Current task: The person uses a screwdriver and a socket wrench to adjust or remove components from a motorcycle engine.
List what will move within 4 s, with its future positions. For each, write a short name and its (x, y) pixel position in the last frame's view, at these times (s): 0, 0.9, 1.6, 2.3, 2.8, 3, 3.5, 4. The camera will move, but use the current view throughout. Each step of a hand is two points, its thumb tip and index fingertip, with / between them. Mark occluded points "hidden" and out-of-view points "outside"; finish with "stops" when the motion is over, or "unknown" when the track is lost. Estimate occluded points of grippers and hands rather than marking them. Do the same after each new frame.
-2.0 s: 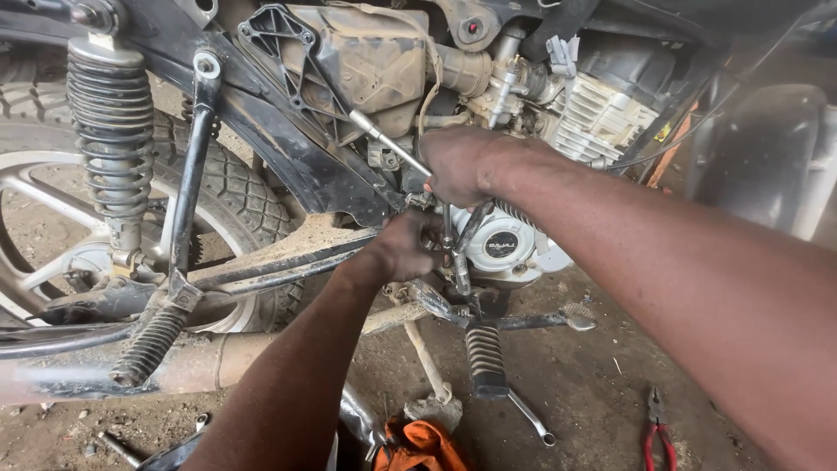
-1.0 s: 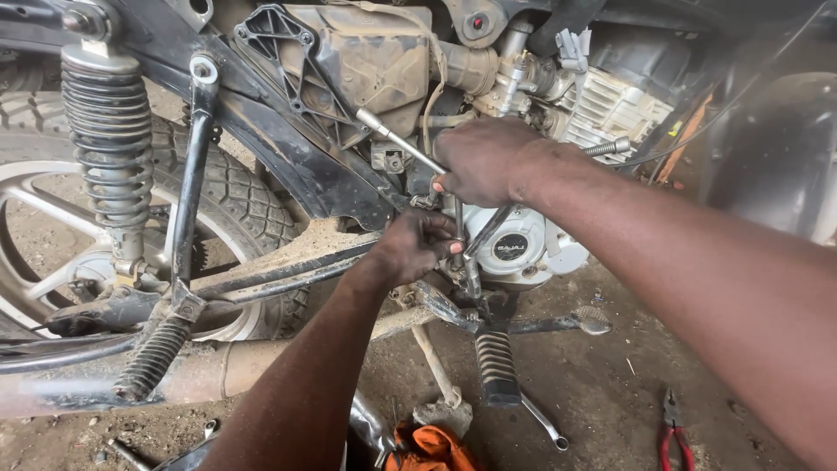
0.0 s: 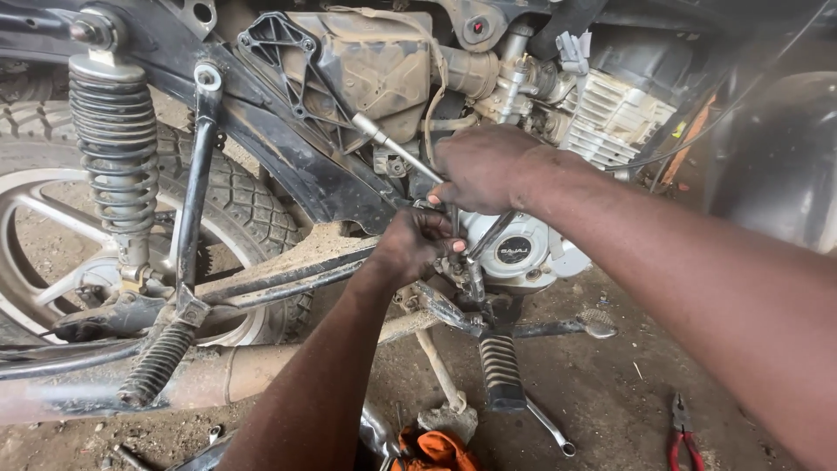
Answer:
left hand: (469, 253)/(469, 244) (466, 256)/(467, 244) (471, 248)/(466, 240) (471, 239)/(464, 232) (470, 237)/(462, 232) (467, 234)/(459, 230) (469, 240)/(462, 238) (473, 234)/(463, 228)
right hand: (441, 197)/(465, 202) (448, 194)/(475, 210) (449, 199)/(472, 205) (450, 194)/(470, 204) (453, 196)/(471, 207) (461, 194)/(476, 210) (472, 194)/(479, 205) (443, 189)/(459, 202)

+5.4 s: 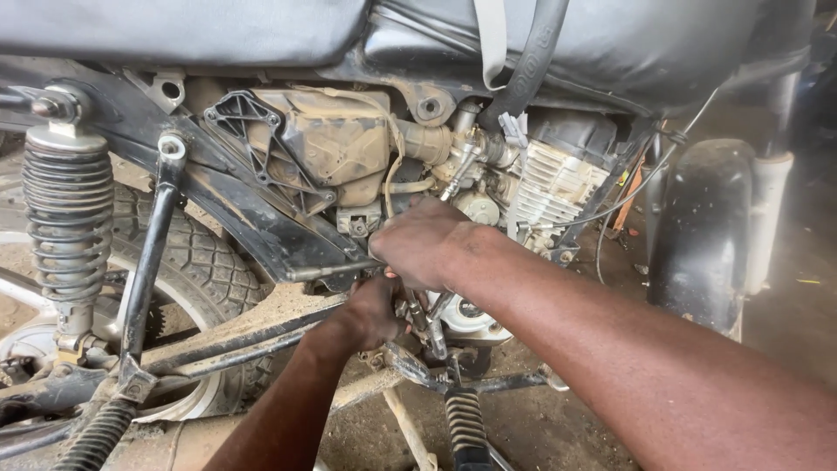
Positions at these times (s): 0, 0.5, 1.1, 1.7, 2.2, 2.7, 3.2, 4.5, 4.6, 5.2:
Y-shaped three-way socket wrench: (379, 263) (415, 246) stops
left hand: (410, 338)/(410, 320) (419, 331)/(421, 328) (419, 329)/(418, 329) (416, 338)/(422, 322) (418, 332)/(418, 330) (422, 327)/(419, 333) stops
right hand: (395, 277)/(408, 275) (442, 261)/(438, 265) (428, 252)/(440, 263) (442, 260)/(444, 263) (448, 259)/(448, 268) (434, 261)/(442, 269) (430, 257)/(441, 273) (450, 262)/(441, 274) (449, 262)/(436, 265) (450, 262)/(440, 272)

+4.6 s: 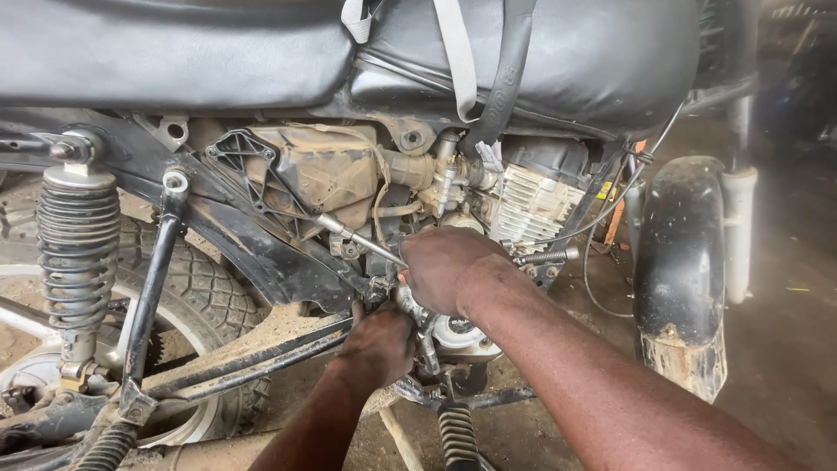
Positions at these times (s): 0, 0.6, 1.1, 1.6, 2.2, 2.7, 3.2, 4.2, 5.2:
right hand: (432, 281)/(421, 284) (432, 280)/(424, 290) (432, 280)/(423, 287) (419, 274)/(426, 289) (416, 279)/(424, 290) (419, 278)/(426, 284) (415, 282)/(420, 285) (412, 281)/(427, 293) (422, 283)/(422, 294)

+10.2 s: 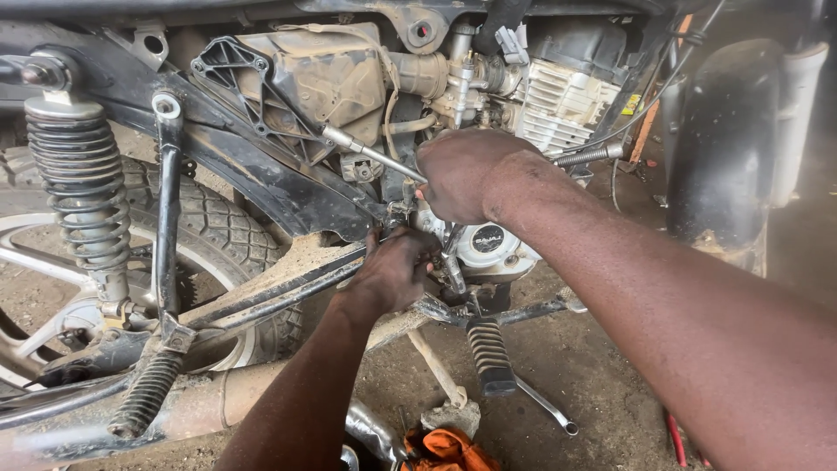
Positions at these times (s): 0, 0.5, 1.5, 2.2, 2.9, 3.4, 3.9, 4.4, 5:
Y-shaped three-way socket wrench: (420, 178) (419, 178) (421, 179) (419, 179) (419, 177) (477, 189) (578, 233) (484, 385) hidden
chrome kick-start lever with ribbed rubber grip: (452, 241) (452, 241) (452, 241) (452, 241) (452, 241) (452, 241) (452, 241) (402, 228) (404, 240)
left hand: (430, 267)/(433, 272) (435, 270)/(435, 268) (438, 271)/(438, 265) (432, 268)/(433, 267) (434, 247)/(428, 252) (416, 217)/(422, 219) (413, 216)/(421, 209) (411, 206)/(421, 215) (410, 212)/(415, 214)
right hand: (432, 188)/(451, 201) (431, 187)/(449, 199) (435, 189)/(446, 198) (439, 188)/(450, 203) (438, 186)/(447, 201) (453, 165)/(447, 196) (584, 155)/(555, 226) (460, 359)/(469, 343) (421, 248)/(411, 244)

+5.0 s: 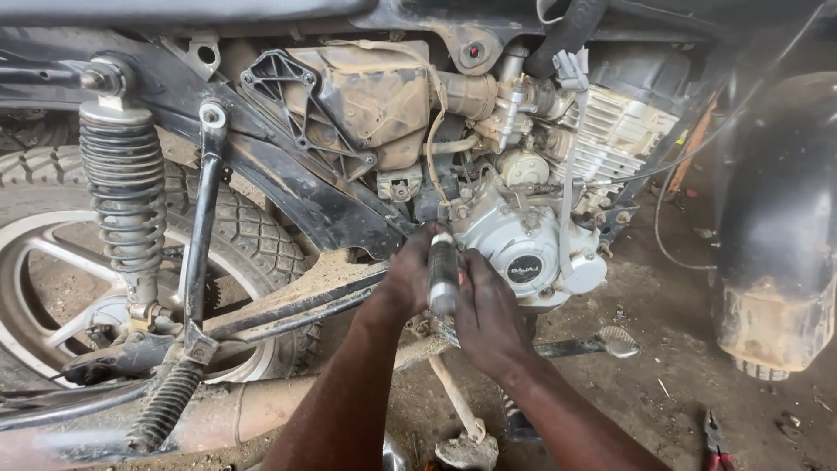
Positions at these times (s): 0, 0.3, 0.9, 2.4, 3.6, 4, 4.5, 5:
chrome kick-start lever with ribbed rubber grip: (443, 272) (469, 284) (460, 391) (498, 456) (562, 267) (576, 270) (590, 279) (599, 287)
left hand: (447, 239)/(452, 242) (449, 242)/(458, 245) (453, 229)/(456, 239) (477, 266)/(474, 256) (513, 357)/(514, 350) (493, 381)/(522, 371) (527, 375)/(523, 378) (535, 379)/(542, 366)
right hand: (461, 282)/(449, 276) (453, 349)/(457, 317) (450, 419)/(442, 454) (480, 397)/(460, 432) (572, 224)/(562, 244) (580, 234)/(572, 245) (600, 241)/(588, 250) (614, 242)/(602, 265)

